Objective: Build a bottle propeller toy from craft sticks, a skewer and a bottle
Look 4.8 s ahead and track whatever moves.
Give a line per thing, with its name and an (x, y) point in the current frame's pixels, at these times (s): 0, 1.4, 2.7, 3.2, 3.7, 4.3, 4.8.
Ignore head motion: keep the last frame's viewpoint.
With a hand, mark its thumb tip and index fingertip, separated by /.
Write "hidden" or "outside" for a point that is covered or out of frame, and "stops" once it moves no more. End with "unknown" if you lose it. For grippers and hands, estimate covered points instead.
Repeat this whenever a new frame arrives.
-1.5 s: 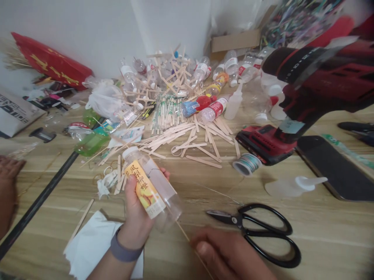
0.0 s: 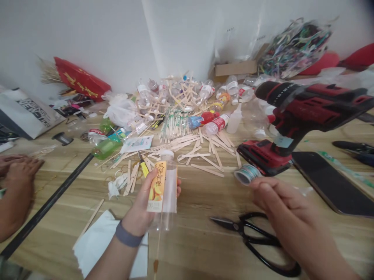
clear bottle with orange label and skewer: (163, 189) hidden (182, 226) (162, 210) (164, 215) (169, 210) (169, 186)
thin string: (222, 185) (228, 185) (210, 219) (219, 217) (228, 216) (206, 211) (212, 199)
right hand: (258, 181)/(250, 187) (284, 174)/(287, 190) (227, 222)/(221, 237) unknown

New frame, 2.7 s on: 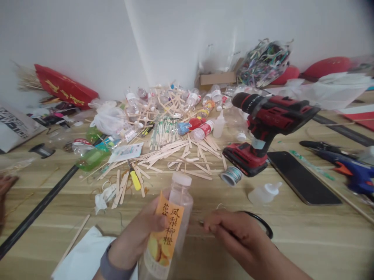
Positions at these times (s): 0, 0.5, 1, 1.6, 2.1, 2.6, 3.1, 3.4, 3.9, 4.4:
clear bottle with orange label and skewer: (168, 232) (149, 219) (151, 223) (156, 218) (158, 193) (153, 188) (151, 188) (159, 181) (149, 179) (144, 178)
thin string: (198, 222) (205, 220) (213, 217) (194, 215) (200, 202) hidden hidden hidden (208, 206) (215, 201)
left hand: (170, 221)/(180, 205) (140, 206)/(164, 196) (143, 212)/(167, 197) (153, 200)/(173, 195) (170, 187)/(170, 182) (167, 188)/(166, 174) (185, 208)/(189, 188) (159, 194)/(156, 170) (153, 190)/(149, 171) (147, 189)/(141, 171)

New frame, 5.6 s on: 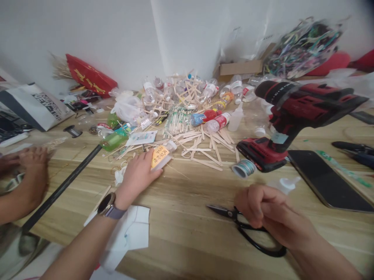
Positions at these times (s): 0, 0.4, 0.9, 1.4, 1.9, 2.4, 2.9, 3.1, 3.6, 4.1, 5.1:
clear bottle with orange label and skewer: (159, 157) (164, 156) (162, 143) (161, 148) (161, 148) (161, 148) (161, 148) (161, 148) (161, 148) (161, 148) (143, 134)
thin string: (181, 173) (179, 181) (194, 193) (214, 201) (204, 199) (202, 195) (204, 202) (196, 195) (216, 194) (218, 198) (228, 184)
left hand: (160, 168)/(154, 151) (160, 168)/(162, 149) (158, 153)/(160, 135) (217, 208)/(214, 185) (191, 199)/(191, 207) (179, 192)/(179, 201) (167, 221)/(171, 223) (158, 208)/(160, 210) (174, 221)/(180, 223) (219, 199)/(220, 200) (144, 149)/(138, 135)
right hand: (255, 203)/(258, 219) (246, 225)/(251, 245) (233, 215)/(236, 230) (220, 207)/(221, 220) (220, 201)/(222, 212) (225, 197)/(222, 206) (230, 195)/(225, 202) (233, 187)/(229, 192) (234, 186)/(231, 189) (224, 198)/(219, 201) (249, 176)/(249, 181)

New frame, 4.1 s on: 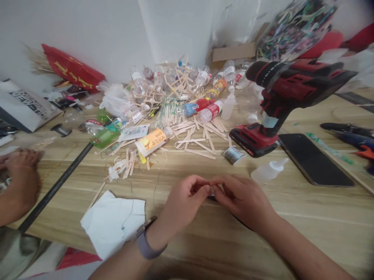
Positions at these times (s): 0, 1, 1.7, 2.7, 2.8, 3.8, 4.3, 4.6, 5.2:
clear bottle with orange label and skewer: (153, 142) (133, 127) hidden (147, 141) stops
black scissors: (237, 217) (237, 217) (237, 217) (237, 217) (237, 217) (238, 238) (220, 226) (238, 203) (241, 195)
thin string: (211, 185) (220, 170) (228, 169) (207, 178) (200, 182) (193, 178) (198, 183) stops
left hand: (211, 186)/(213, 187) (136, 143)/(129, 129) unknown
right hand: (216, 184)/(211, 188) (240, 161)/(240, 166) (240, 162)/(239, 166) (227, 171)/(222, 170) (237, 174)/(229, 166) (263, 228)/(211, 227) (223, 195)/(199, 211) (230, 202)/(227, 190) (207, 164)/(207, 168)

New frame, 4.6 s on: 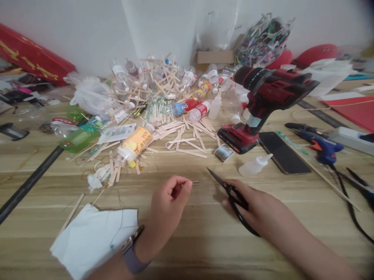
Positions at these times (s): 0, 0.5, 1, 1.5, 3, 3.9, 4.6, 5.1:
black scissors: (235, 199) (241, 191) stops
white plastic ring: (171, 145) (171, 145) (168, 146) (190, 178) (204, 197) (208, 201) (209, 207) (209, 211)
thin string: (195, 182) (194, 181) (192, 178) (186, 179) (203, 198) (206, 199) (205, 196) (202, 197)
left hand: (191, 182)/(191, 189) (189, 180)/(190, 187) (186, 178)/(188, 185) (188, 175)/(187, 183) (204, 199)/(199, 214) (204, 203)/(207, 213) (201, 208)/(205, 212) (203, 204)/(205, 211)
right hand: (225, 199)/(221, 187) (202, 163)/(201, 167) (166, 150)/(167, 146) (200, 180)/(198, 185) (209, 189)/(208, 199) (207, 183)/(206, 189) (202, 185)/(206, 192) (201, 186)/(203, 191)

